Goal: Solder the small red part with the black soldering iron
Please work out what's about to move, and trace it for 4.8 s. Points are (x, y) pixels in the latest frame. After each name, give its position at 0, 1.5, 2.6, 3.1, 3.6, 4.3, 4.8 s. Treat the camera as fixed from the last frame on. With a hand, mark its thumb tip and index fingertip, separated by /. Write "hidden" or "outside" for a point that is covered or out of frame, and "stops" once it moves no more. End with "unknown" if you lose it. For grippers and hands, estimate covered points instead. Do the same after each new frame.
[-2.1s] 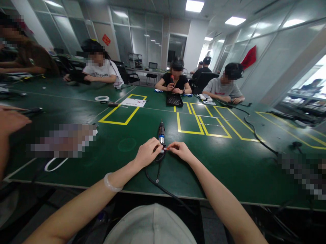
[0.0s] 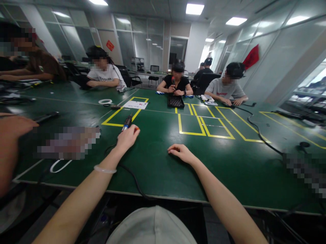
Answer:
black corded soldering iron: (126, 126) (126, 126) (126, 129) (130, 130) (139, 133) (153, 140) (154, 141)
left hand: (140, 132)/(139, 132) (169, 150)/(166, 155) (131, 139)/(125, 143) (136, 142)/(131, 144) (146, 149)/(142, 150) (157, 159)/(153, 161) (158, 161)/(154, 162)

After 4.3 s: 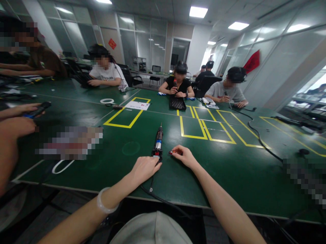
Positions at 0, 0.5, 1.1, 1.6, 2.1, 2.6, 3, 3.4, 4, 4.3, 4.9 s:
black corded soldering iron: (158, 144) (159, 145) (167, 145) (167, 142) (167, 143) (152, 134) (135, 126) (130, 126) stops
left hand: (161, 163)/(156, 165) (162, 165)/(157, 166) (168, 164)/(163, 165) (173, 158)/(173, 147) (171, 157)/(171, 154) (156, 146)/(157, 146) (138, 137)/(139, 136) (132, 135)/(130, 128) (141, 132)/(140, 132) (170, 149)/(171, 149) (173, 156)/(170, 155)

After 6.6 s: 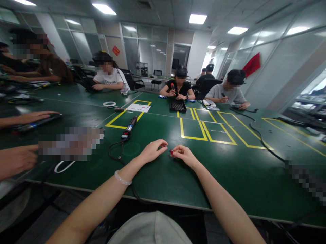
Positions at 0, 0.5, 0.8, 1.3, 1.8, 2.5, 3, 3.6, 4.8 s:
black corded soldering iron: (129, 128) (129, 128) (135, 130) (162, 140) (167, 144) (166, 142) (162, 138) (129, 127) (129, 128)
left hand: (166, 147)/(167, 146) (129, 138)/(123, 143) (144, 142)/(139, 145) (168, 160)/(162, 162) (172, 164)/(167, 167) (173, 156)/(174, 148) (165, 152)/(165, 150) (132, 136)/(131, 130) (173, 149)/(176, 143)
right hand: (173, 154)/(173, 152) (173, 153)/(173, 151) (173, 152)/(174, 150) (173, 153)/(174, 152) (174, 157)/(172, 152) (174, 154)/(172, 154) (174, 154)/(172, 152) (174, 153)/(172, 154) (175, 148)/(174, 153)

